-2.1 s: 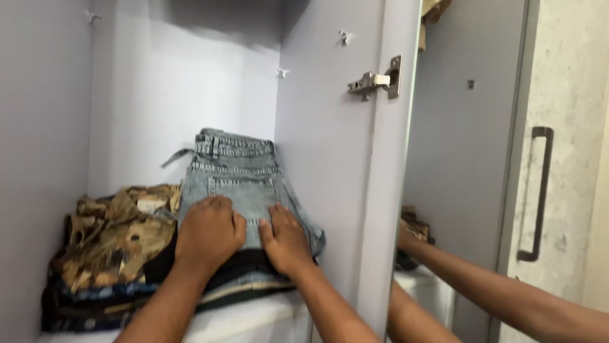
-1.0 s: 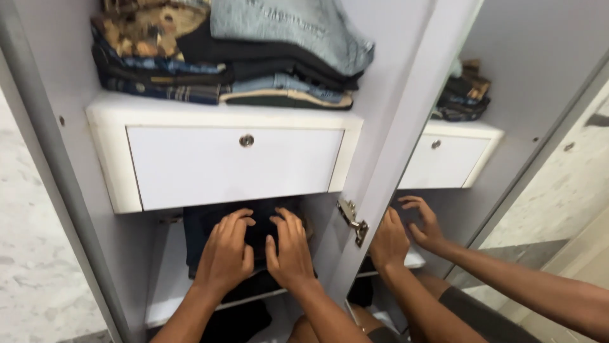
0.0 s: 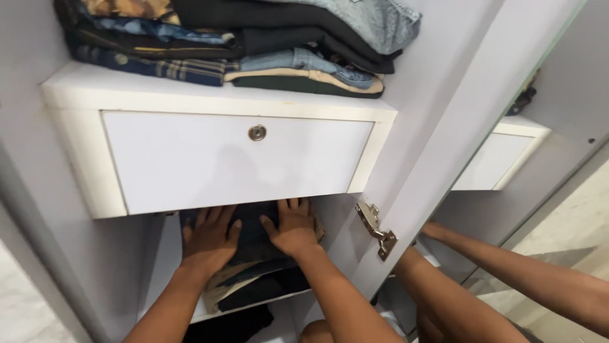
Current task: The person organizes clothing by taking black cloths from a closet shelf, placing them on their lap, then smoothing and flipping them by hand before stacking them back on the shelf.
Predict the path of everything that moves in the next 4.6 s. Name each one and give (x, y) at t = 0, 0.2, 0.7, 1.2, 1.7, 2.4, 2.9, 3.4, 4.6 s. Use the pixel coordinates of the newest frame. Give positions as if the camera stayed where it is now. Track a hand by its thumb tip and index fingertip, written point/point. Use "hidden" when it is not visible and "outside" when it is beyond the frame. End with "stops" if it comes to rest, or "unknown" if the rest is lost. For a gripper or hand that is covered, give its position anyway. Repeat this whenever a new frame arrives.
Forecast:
black denim shorts: (249, 232) (249, 232) (261, 226) (262, 229) (260, 226) (252, 231) (269, 227) (272, 215) (267, 247)
left hand: (239, 225)/(233, 200) (240, 231)/(236, 202) (233, 221)/(238, 205) (243, 212)/(212, 201) (240, 211)/(187, 223) (209, 214)/(192, 238) (244, 215)/(248, 197) (284, 225)/(246, 182) (251, 284)/(251, 238)
right hand: (262, 218)/(279, 187) (266, 209)/(280, 188) (279, 197)/(300, 182) (279, 198)/(299, 184) (277, 196)/(298, 181) (282, 191)/(298, 189) (281, 197)/(300, 177) (275, 179)/(280, 177) (264, 215)/(272, 209)

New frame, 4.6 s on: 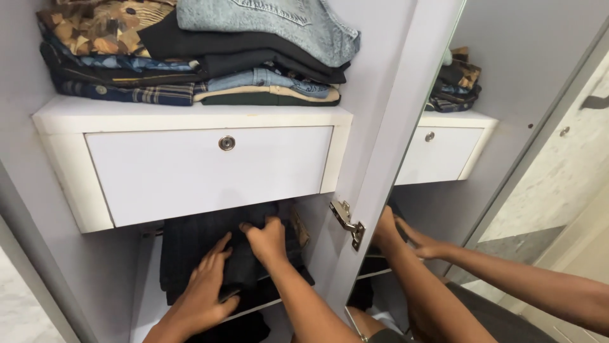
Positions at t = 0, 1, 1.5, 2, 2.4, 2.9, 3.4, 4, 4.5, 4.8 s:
black denim shorts: (233, 250) outside outside outside stops
dark blue folded trousers: (202, 245) (202, 245) (202, 245) (202, 245) (209, 228) (196, 221) (182, 283) hidden outside outside
right hand: (241, 227)/(250, 221) (302, 338)/outside outside/(270, 318) (241, 245)/(255, 219) (256, 259)/(261, 216) (264, 236)/(274, 227) (301, 217)/(264, 212) (387, 290)/(325, 298) outside/(311, 326) outside/(338, 305)

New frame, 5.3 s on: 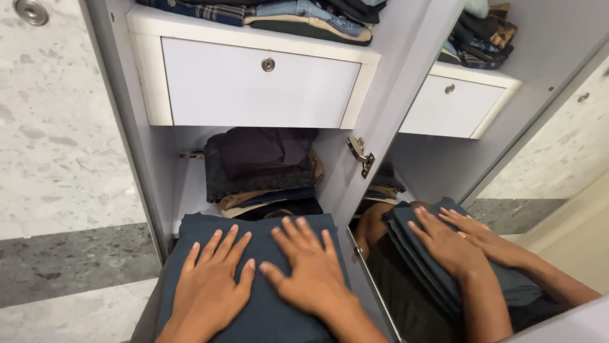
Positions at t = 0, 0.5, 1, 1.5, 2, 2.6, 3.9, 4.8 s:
dark blue folded trousers: (255, 281) (255, 281) (255, 281) (255, 281) (255, 281) (255, 281) (242, 272) (288, 238)
left hand: (249, 264)/(248, 230) (258, 253)/(257, 225) (242, 242)/(225, 221) (210, 243)/(180, 232) (222, 242)/(202, 217) (232, 257)/(209, 231) (201, 240)/(196, 245) unknown
right hand: (266, 267)/(276, 228) (264, 262)/(278, 229) (268, 260)/(289, 222) (301, 238)/(338, 210) (295, 244)/(318, 216) (296, 255)/(324, 226) (422, 243)/(414, 220) (510, 249)/(492, 248)

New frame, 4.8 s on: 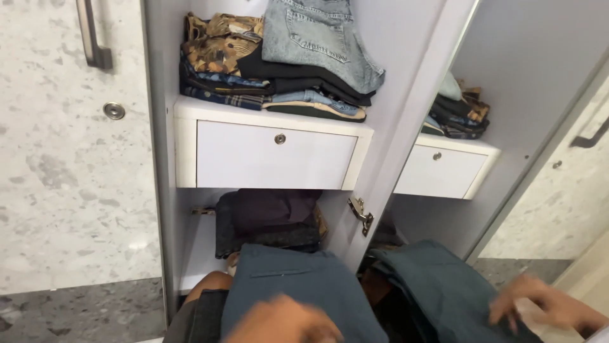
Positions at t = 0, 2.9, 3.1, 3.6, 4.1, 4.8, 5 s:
dark blue folded trousers: (290, 291) (270, 188) (272, 116) outside outside (299, 8) (304, 1)
right hand: (502, 302)/(485, 302) (399, 185)/(381, 170) (465, 118)/(452, 94) outside outside (333, 7)/outside (331, 3)/outside

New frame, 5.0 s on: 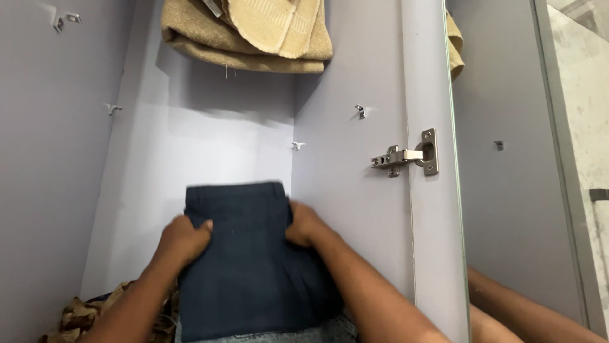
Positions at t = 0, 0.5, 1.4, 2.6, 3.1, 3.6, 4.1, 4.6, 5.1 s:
left hand: (211, 221)/(190, 228) (245, 251)/(242, 221) (252, 268)/(242, 230) (242, 291)/(236, 264) (253, 307)/(243, 280) (255, 316)/(244, 275) (252, 316)/(242, 280) (239, 339)/(232, 294) outside
right hand: (286, 232)/(287, 212) (253, 241)/(265, 206) (252, 259)/(271, 231) (292, 279)/(289, 267) (287, 294)/(285, 280) (285, 304)/(297, 283) (277, 311)/(287, 287) (282, 331)/(293, 300) outside

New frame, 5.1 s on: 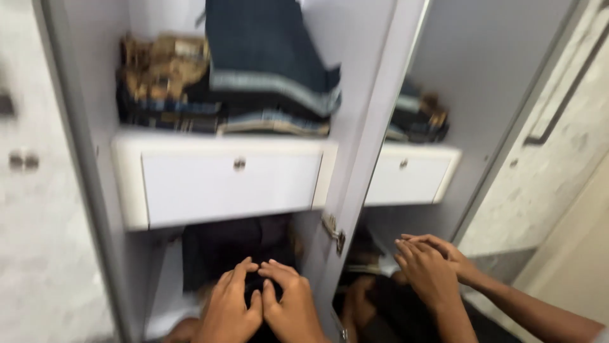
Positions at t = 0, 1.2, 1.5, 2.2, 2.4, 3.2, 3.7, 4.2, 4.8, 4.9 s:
black denim shorts: (255, 291) (255, 291) (255, 291) (255, 291) (255, 291) outside (246, 330) outside outside outside
left hand: (258, 288)/(249, 254) (239, 326)/(248, 334) outside outside/(189, 333) (222, 337)/(214, 312) (228, 327)/(211, 293) outside/(218, 342) (243, 330)/(241, 313) (208, 313)/(194, 298) (222, 312)/(215, 290)
right hand: (267, 283)/(262, 270) (273, 317)/outside outside (300, 321)/(312, 326) (268, 329)/(277, 297) (292, 331)/(293, 337) (323, 341)/(301, 325) (253, 313)/(259, 289) (254, 304)/(278, 273) (250, 311)/(278, 276)

